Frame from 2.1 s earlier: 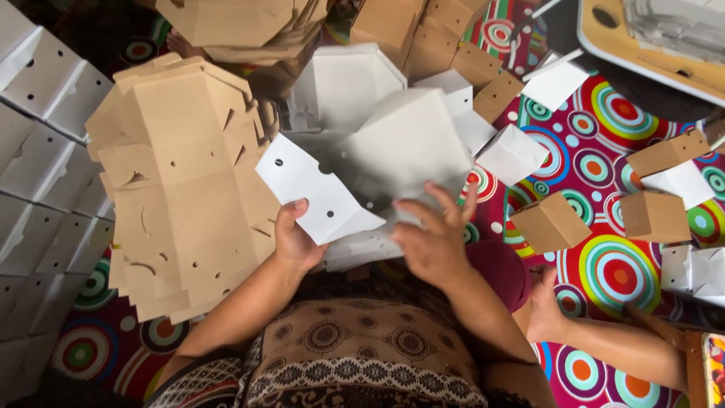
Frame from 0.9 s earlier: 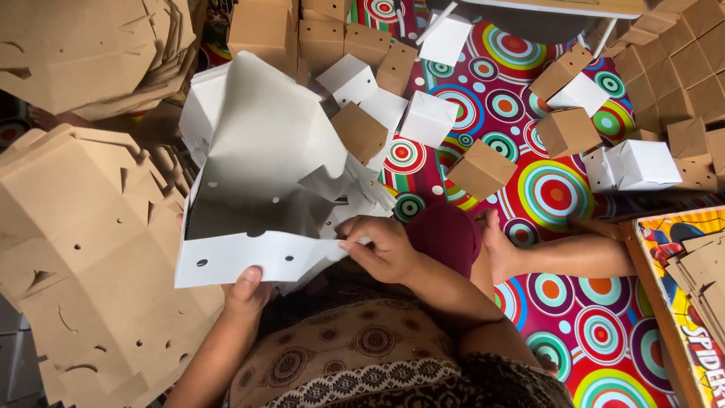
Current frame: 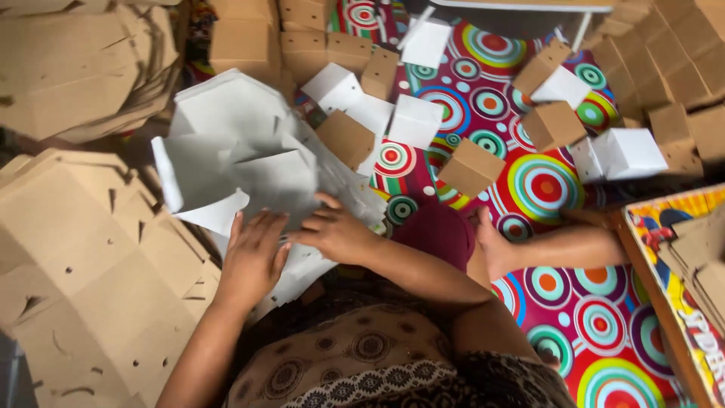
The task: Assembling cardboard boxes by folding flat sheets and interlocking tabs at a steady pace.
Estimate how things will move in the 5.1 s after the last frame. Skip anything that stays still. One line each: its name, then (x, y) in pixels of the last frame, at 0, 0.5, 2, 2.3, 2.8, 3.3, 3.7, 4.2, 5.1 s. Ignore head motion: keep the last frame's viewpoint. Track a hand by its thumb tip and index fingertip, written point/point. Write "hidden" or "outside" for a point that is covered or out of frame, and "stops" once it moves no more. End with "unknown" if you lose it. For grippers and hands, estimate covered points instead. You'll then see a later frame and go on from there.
white cardboard box: (249, 181) (196, 204) (129, 260) (20, 294) (235, 179) (273, 169) (31, 248) stops
brown cardboard box: (346, 138) (346, 138) (346, 138) (346, 138) (346, 138) (335, 141) (401, 118) (266, 214) (249, 229)
left hand: (291, 244)/(288, 215) (270, 213)/(276, 216) (205, 182)/(209, 186) (145, 131)/(127, 136) (258, 191)/(241, 160) (294, 270)/(282, 216) (278, 229)/(246, 166) (265, 233)/(233, 186) (231, 290)/(190, 203)
right hand: (308, 233)/(296, 237) (319, 210)/(317, 214) (339, 217)/(331, 215) (303, 280)/(300, 275) (329, 196)/(323, 183) (339, 169)/(344, 133) (429, 149)/(419, 127) (324, 222)/(297, 183) (318, 224)/(302, 219)

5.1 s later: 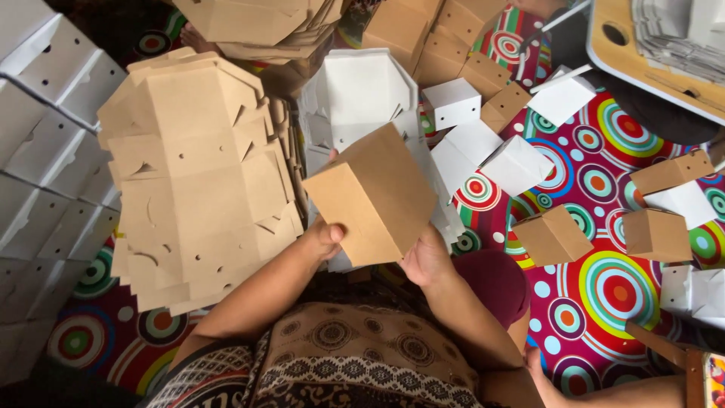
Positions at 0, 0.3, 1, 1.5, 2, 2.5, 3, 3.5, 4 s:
brown cardboard box: (372, 195) (380, 202) (372, 209) (365, 215) (394, 176) (385, 171) (341, 133) (334, 145) (330, 147)
left hand: (341, 237)/(332, 150) (356, 213)/(375, 196) (341, 224)/(362, 214) (339, 231)/(365, 220) (334, 198)/(380, 207) (323, 195)/(374, 201) (359, 199)/(372, 195) (346, 193)/(346, 174) (341, 193)/(341, 190)
right hand: (414, 221)/(400, 209) (443, 221)/(439, 215) (421, 211)/(422, 189) (415, 220)/(417, 200) (519, 188)/(506, 172) (424, 232)/(425, 222) (401, 230)/(421, 187) (371, 186)/(371, 178) (381, 185)/(379, 182)

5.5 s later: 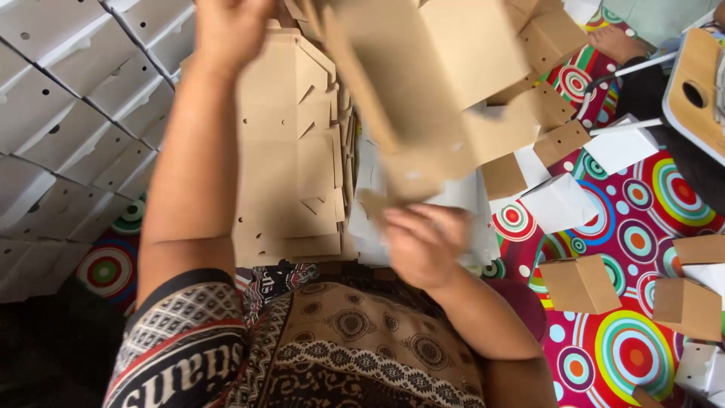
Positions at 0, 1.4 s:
brown cardboard box: (419, 96) (263, 111)
brown cardboard box: (503, 177) (502, 161)
left hand: outside (334, 219)/(345, 181)
right hand: (392, 223)/(393, 225) (495, 171)/(523, 171)

